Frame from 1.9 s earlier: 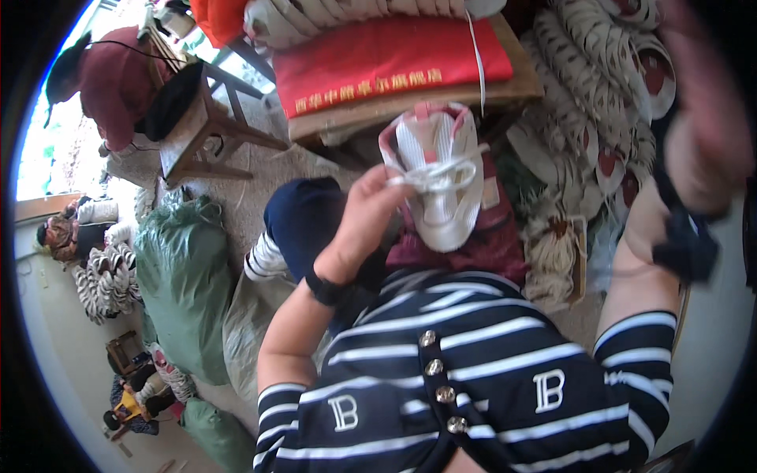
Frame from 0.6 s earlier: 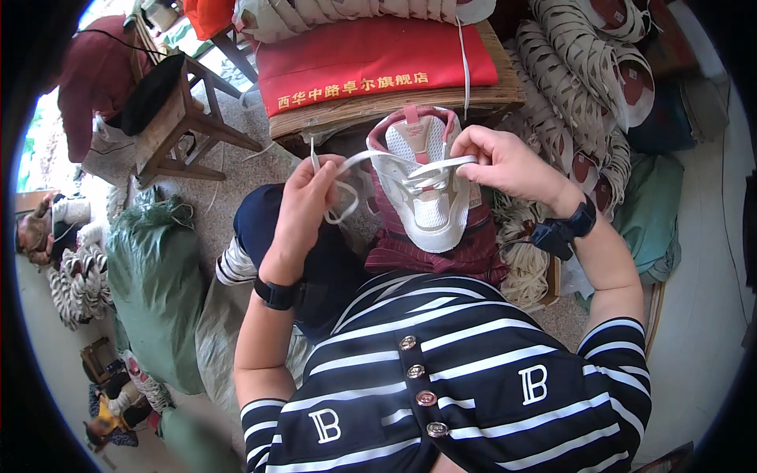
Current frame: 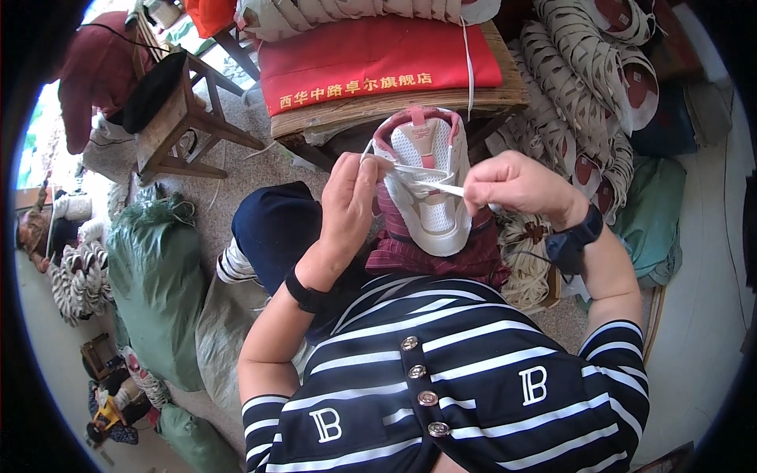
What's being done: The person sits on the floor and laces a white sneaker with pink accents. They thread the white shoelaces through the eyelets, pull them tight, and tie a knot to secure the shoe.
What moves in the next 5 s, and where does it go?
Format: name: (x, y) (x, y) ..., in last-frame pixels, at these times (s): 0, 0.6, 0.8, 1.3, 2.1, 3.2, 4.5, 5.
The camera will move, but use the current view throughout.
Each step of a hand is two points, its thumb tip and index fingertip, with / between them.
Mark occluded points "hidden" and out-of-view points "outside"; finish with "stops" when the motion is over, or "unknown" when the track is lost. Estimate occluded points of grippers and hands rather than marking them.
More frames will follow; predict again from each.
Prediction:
left hand: (370, 163)/(385, 167) (384, 176)/(399, 192) (394, 183)/(402, 204) (402, 178)/(394, 189) (397, 176)/(392, 169) (392, 135)/(403, 132) (382, 157)/(401, 151) (377, 159)/(395, 148)
right hand: (468, 193)/(470, 206) (532, 139)/(524, 139) (581, 145)/(578, 137) (496, 146)/(487, 138) (459, 173)/(466, 169) (452, 153)/(459, 157) (442, 164)/(443, 158) (430, 164)/(420, 143)

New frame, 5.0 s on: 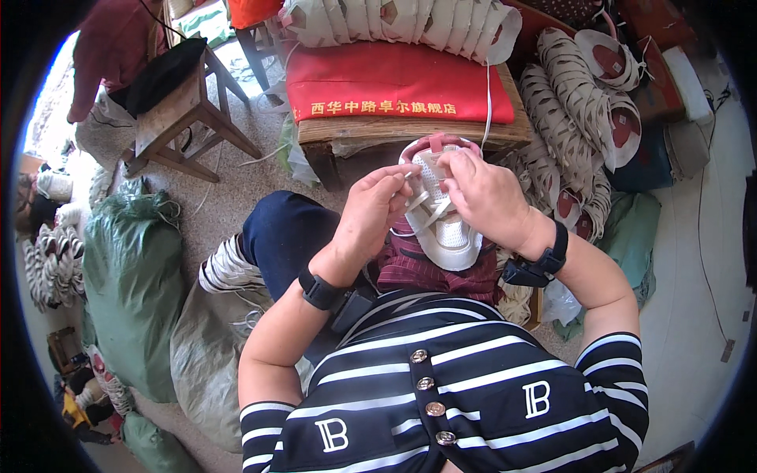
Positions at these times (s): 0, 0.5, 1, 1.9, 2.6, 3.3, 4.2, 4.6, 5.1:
white sneaker upper with pink accents: (441, 203) (443, 206) (450, 222) (446, 203) (449, 203) (444, 203) stops
white shoelace: (431, 208) (437, 206) (450, 207) (445, 199) (465, 195) (448, 198) (441, 196) (452, 194) (447, 196)
left hand: (401, 177)/(417, 169) (399, 185)/(409, 178) (421, 198)/(417, 182) (424, 192)/(428, 179) (443, 208)/(440, 191) (404, 202)/(405, 194) (407, 186)/(408, 178) (286, 136)/(285, 131) (399, 186)/(395, 169)
right hand: (450, 187)/(445, 166) (446, 160)/(437, 145) (410, 138)/(407, 135) (469, 192)/(470, 182) (495, 158)/(495, 160) (628, 139)/(629, 136) (466, 188)/(468, 177) (495, 175)/(497, 170) (479, 181)/(467, 205)

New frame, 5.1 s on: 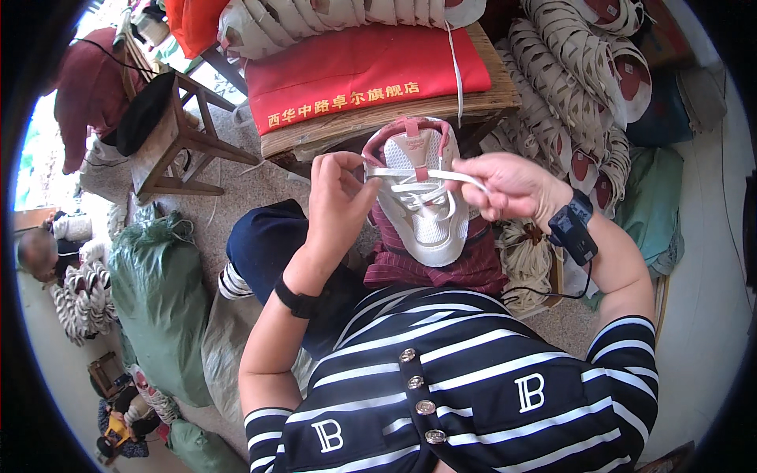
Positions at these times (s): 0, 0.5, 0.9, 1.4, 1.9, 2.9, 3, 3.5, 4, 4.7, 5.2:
left hand: (371, 182)/(362, 166) (374, 175)/(366, 171) (295, 177)/(292, 170) (369, 183)/(370, 179) (355, 172)/(370, 190) (171, 220)/(170, 207) (164, 231)/(164, 216) (298, 173)/(298, 159) (374, 184)/(376, 183) (379, 183)/(372, 180) (375, 184)/(374, 170)
right hand: (457, 164)/(446, 192) (455, 174)/(465, 189) (475, 157)/(484, 159) (441, 156)/(441, 160) (449, 170)/(448, 165) (589, 102)/(578, 98) (608, 104)/(594, 87) (531, 120)/(524, 100) (457, 164)/(457, 164) (451, 168)/(438, 149) (459, 158)/(453, 145)

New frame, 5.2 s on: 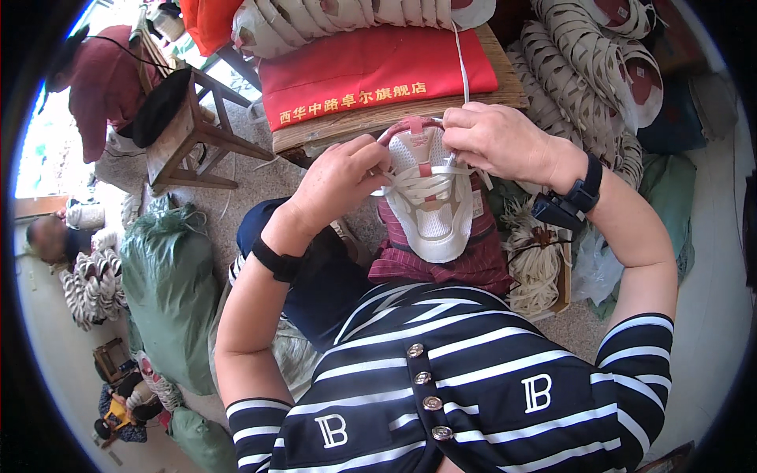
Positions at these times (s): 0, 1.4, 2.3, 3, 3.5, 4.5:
white shoelace: (426, 183) (419, 169) (422, 180) (426, 180) (424, 180) (418, 190)
left hand: (382, 181)/(381, 168) (353, 131)/(368, 147) (371, 170)/(384, 184) (383, 171)/(376, 168) (390, 165)/(384, 166) (405, 225)/(401, 220)
right hand: (465, 158)/(458, 145) (452, 87)/(433, 78) (458, 153)/(455, 142) (463, 155)/(455, 138) (453, 152)/(458, 149) (437, 128)/(434, 133)

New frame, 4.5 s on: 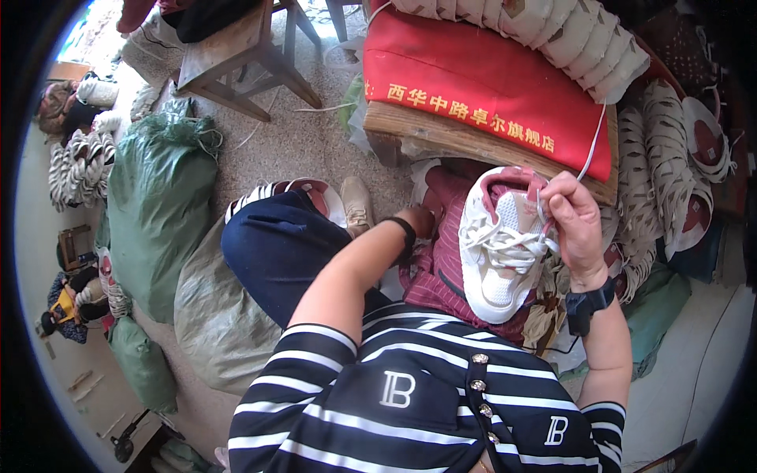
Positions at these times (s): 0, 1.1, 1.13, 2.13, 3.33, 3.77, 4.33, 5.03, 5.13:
white sneaker upper with pink accents: hidden (512, 228) (522, 225) (508, 242) (513, 244) (547, 273) (547, 273) (535, 265) (532, 262)
white shoelace: hidden hidden hidden hidden (539, 301) (546, 300) (540, 284) (508, 265) (513, 257)
left hand: (428, 232)/(425, 224) (448, 79)/(468, 89) (455, 96)/(469, 103) (512, 190)/(499, 152) (486, 220)/(488, 160) (529, 353)/(569, 306) (479, 299)/(479, 295) (501, 267)/(495, 267) (500, 259)/(498, 254)
right hand: (553, 197)/(545, 197) (548, 238)/(532, 195) (554, 233)/(534, 199) (540, 188)/(546, 154) (535, 301)/(532, 307) (550, 311)/(540, 314) (591, 278)/(593, 275) (522, 277)/(521, 268) (525, 270)/(528, 264)

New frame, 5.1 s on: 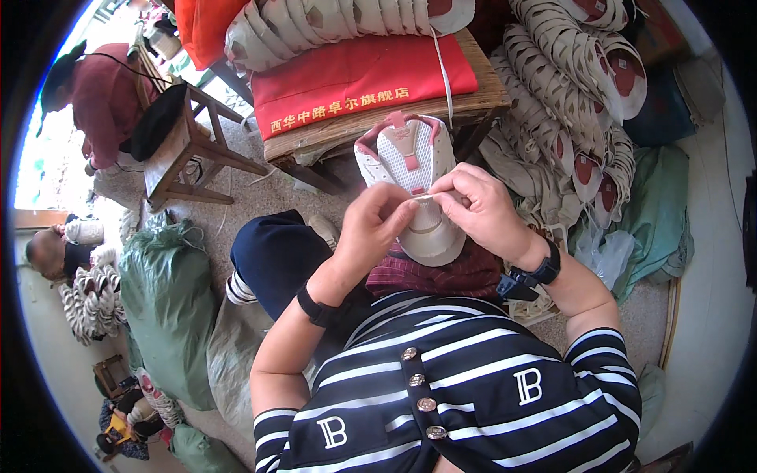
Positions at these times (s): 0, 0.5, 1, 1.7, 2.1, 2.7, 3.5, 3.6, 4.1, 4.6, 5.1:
white shoelace: (423, 197) (441, 191) (444, 193) (438, 191) (439, 191) (425, 194) (434, 193) (434, 192) (433, 193) (343, 200) (379, 201)
left hand: (414, 206)/(413, 203) (415, 213)/(418, 190) (417, 214)/(417, 193) (418, 214)/(415, 192) (420, 214)/(413, 192) (419, 214)/(414, 194) (422, 214)/(411, 195) (422, 214)/(411, 195) (406, 202)/(406, 196) (201, 229)/(200, 228) (172, 260)/(176, 256)
right hand: (440, 202)/(438, 195) (442, 195)/(446, 187) (436, 198)/(441, 195) (433, 196)/(436, 193) (432, 191)/(433, 189) (435, 197)/(434, 189) (430, 193)/(434, 182) (428, 196)/(431, 183) (431, 197)/(424, 188) (446, 198)/(445, 185) (516, 204)/(517, 206)

